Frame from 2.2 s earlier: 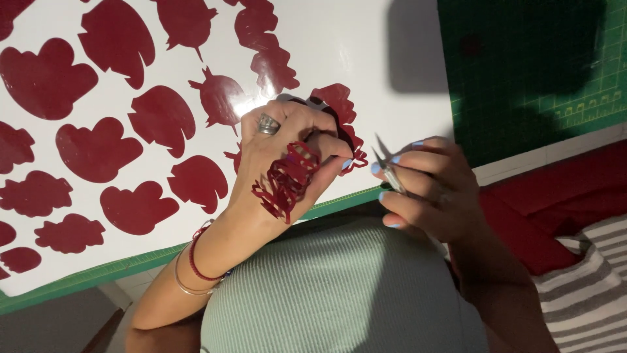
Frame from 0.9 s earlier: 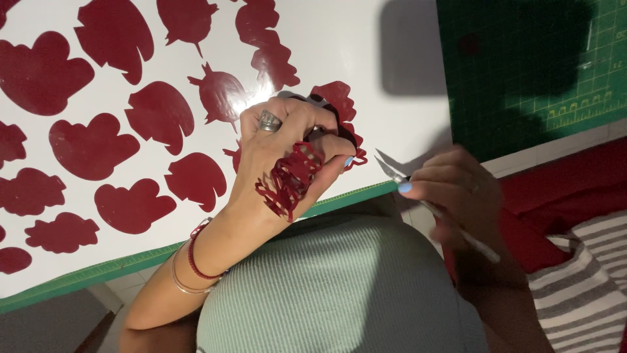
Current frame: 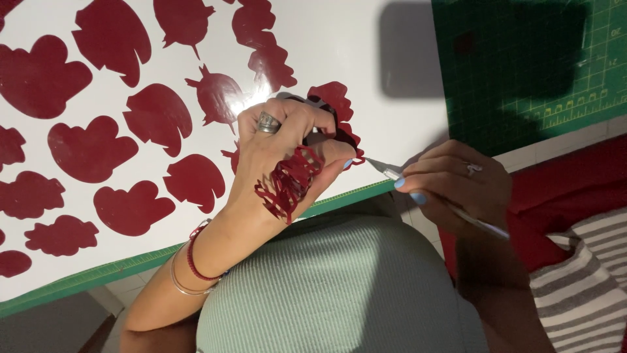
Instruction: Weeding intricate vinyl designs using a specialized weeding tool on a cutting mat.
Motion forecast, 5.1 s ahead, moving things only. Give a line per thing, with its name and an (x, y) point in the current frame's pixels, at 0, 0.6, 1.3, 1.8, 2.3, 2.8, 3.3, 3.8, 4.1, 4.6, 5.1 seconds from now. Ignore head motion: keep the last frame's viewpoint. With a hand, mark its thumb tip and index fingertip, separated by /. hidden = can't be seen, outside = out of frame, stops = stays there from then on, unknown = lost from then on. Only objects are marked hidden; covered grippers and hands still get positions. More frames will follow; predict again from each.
silver craft knife: (438, 199) (446, 199) (388, 191) (387, 190) (386, 190) (378, 195) (377, 193) (378, 197) (376, 199) (371, 202) (378, 196)
clump of red vinyl scraps: (290, 182) (292, 184) (290, 180) (285, 180) (285, 178) (284, 173) (277, 177) (292, 190) (297, 185) (306, 149) (303, 163)
left hand: (349, 155)/(341, 146) (343, 152)/(331, 134) (342, 151)/(346, 158) (333, 154)/(338, 156) (336, 148)/(339, 152) (339, 148)/(336, 148) (333, 155)/(337, 156) (344, 168)/(332, 141) (339, 164)/(331, 138) (336, 147)/(322, 160) (337, 172)/(330, 156)
right hand: (414, 189)/(402, 183) (425, 187)/(409, 186) (367, 207)/(374, 192) (365, 206)/(373, 192) (366, 207)/(374, 190) (359, 214)/(364, 196) (352, 189)/(361, 194) (358, 197)/(362, 199) (354, 191)/(361, 199) (356, 192)/(361, 203) (361, 191)/(361, 200)

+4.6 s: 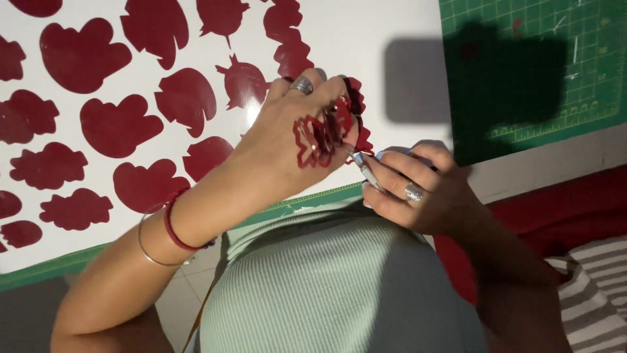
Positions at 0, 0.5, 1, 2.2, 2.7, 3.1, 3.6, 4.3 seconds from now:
silver craft knife: (379, 189) (386, 185) (387, 187) (390, 186) (412, 187) (394, 183) (392, 181) (399, 181)
clump of red vinyl scraps: (322, 134) (318, 149) (327, 134) (337, 115) (339, 118) (338, 118) (333, 113) (365, 105)
left hand: (350, 134)/(336, 147) (349, 160)/(344, 144) (354, 129)/(346, 107) (352, 109)/(341, 108) (364, 121)/(350, 109) (364, 119)/(346, 109) (357, 123)/(342, 110) (382, 106)/(354, 115)
right hand: (366, 179)/(370, 190) (370, 180)/(370, 187) (376, 178)/(372, 188) (376, 179)/(373, 186) (391, 202)/(388, 183) (378, 175)/(378, 180) (379, 174)/(375, 177) (387, 185)/(385, 187)

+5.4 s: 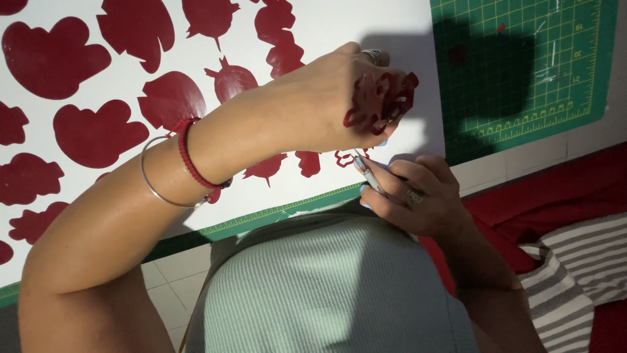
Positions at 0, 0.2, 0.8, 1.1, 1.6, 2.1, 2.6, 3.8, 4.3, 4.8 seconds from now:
silver craft knife: (379, 191) (379, 191) (379, 191) (379, 191) (378, 191) (379, 191) (410, 204) (411, 212) (415, 213) (445, 207)
clump of red vinyl scraps: (380, 101) (389, 103) (398, 109) (407, 109) (408, 112) (383, 116) (310, 147) (306, 152) (282, 152) (291, 195)
left hand: (403, 111)/(358, 113) (407, 113)/(371, 112) (412, 127)/(385, 121) (414, 127)/(391, 119) (412, 130)/(403, 122) (416, 130)/(384, 127) (358, 153)/(353, 146) (348, 142)/(338, 156) (337, 143)/(336, 148) (345, 181)/(371, 152)
right hand: (366, 177)/(367, 191) (367, 178)/(367, 190) (366, 182)/(368, 192) (366, 182)/(367, 192) (366, 182)/(367, 191) (369, 181)/(367, 191) (391, 234)/(389, 201) (394, 189)/(387, 192) (398, 209)/(389, 200) (441, 229)/(422, 200)

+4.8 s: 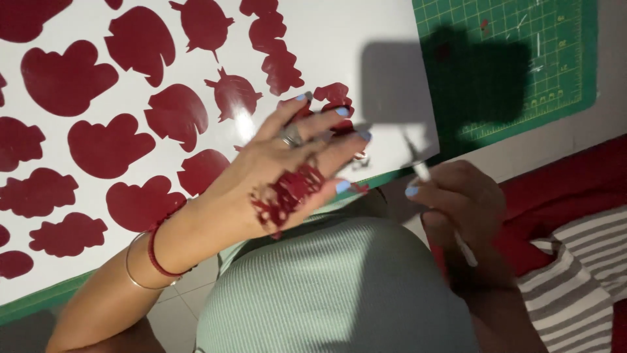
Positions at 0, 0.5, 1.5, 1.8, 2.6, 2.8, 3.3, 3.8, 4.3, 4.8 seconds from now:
silver craft knife: (438, 199) (390, 181) (428, 194) (412, 181) (405, 179) stops
clump of red vinyl scraps: (288, 194) (255, 179) (279, 205) (278, 210) (273, 210) (271, 208) (281, 197) (275, 193) (274, 192) (296, 175)
left hand: (338, 178)/(362, 150) (316, 172)/(328, 141) (320, 183)/(334, 143) (307, 176)/(332, 146) (315, 179)/(331, 143) (318, 173)/(332, 141) (327, 166)/(334, 132) (317, 154)/(323, 126) (326, 160)/(329, 132) (326, 131)/(328, 140)
right hand: (434, 220)/(417, 194) (344, 161)/(347, 158) (419, 214)/(396, 175) (390, 189)/(390, 175) (380, 176)/(384, 168) (376, 177)/(380, 170) (373, 176)/(378, 175) (376, 172)/(380, 175) (371, 170)/(375, 173) (372, 171)/(374, 173)

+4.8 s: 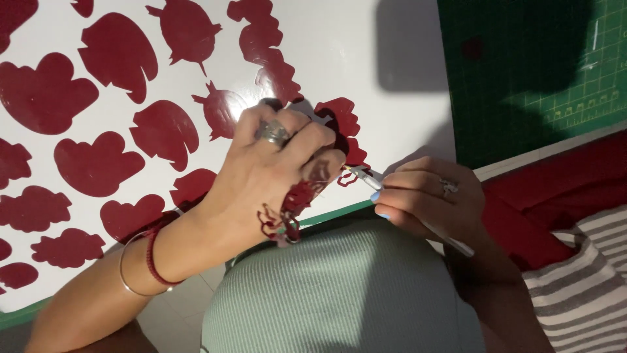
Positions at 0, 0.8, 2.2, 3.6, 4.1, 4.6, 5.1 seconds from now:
silver craft knife: (409, 212) (414, 215) (436, 212) (445, 185) (445, 129) (440, 121) (437, 120)
clump of red vinyl scraps: (292, 205) (302, 168) (302, 197) (274, 202) (278, 198) (287, 195) (287, 194)
left hand: (327, 156)/(329, 165) (306, 139)/(333, 147) (333, 162)/(342, 180) (319, 149)/(318, 167) (333, 174)/(319, 155) (328, 153)/(328, 162) (323, 150)/(327, 156)
right hand: (377, 204)/(380, 201) (389, 198)/(386, 198) (422, 192)/(406, 192) (421, 184)/(409, 172) (395, 139)/(391, 140) (395, 131)/(390, 147) (390, 131)/(387, 149)

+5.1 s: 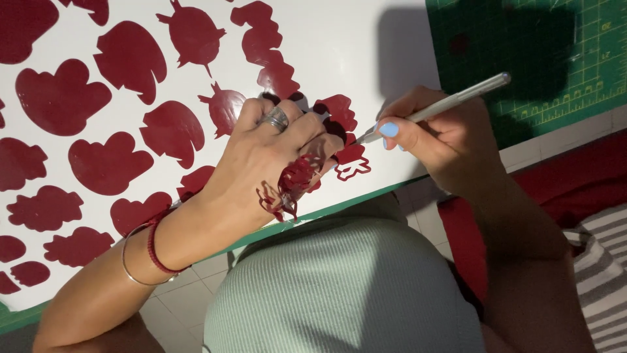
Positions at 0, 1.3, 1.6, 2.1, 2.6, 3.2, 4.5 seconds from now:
silver craft knife: (431, 111) (448, 168) (414, 207) (415, 199) (420, 199) stops
clump of red vinyl scraps: (290, 185) (294, 191) (287, 192) (293, 186) (295, 183) (298, 181) (309, 150)
left hand: (324, 142)/(328, 149) (322, 146)/(335, 145) (328, 153)/(342, 146) (319, 141)/(339, 151) (320, 141)/(346, 147) (345, 158)/(337, 150) (326, 136)/(324, 154)
right hand: (387, 123)/(385, 140) (420, 161)/(401, 162) (397, 198)/(387, 188) (397, 190)/(386, 183) (401, 191)/(386, 180) (402, 181)/(386, 181) (404, 177)/(388, 184)

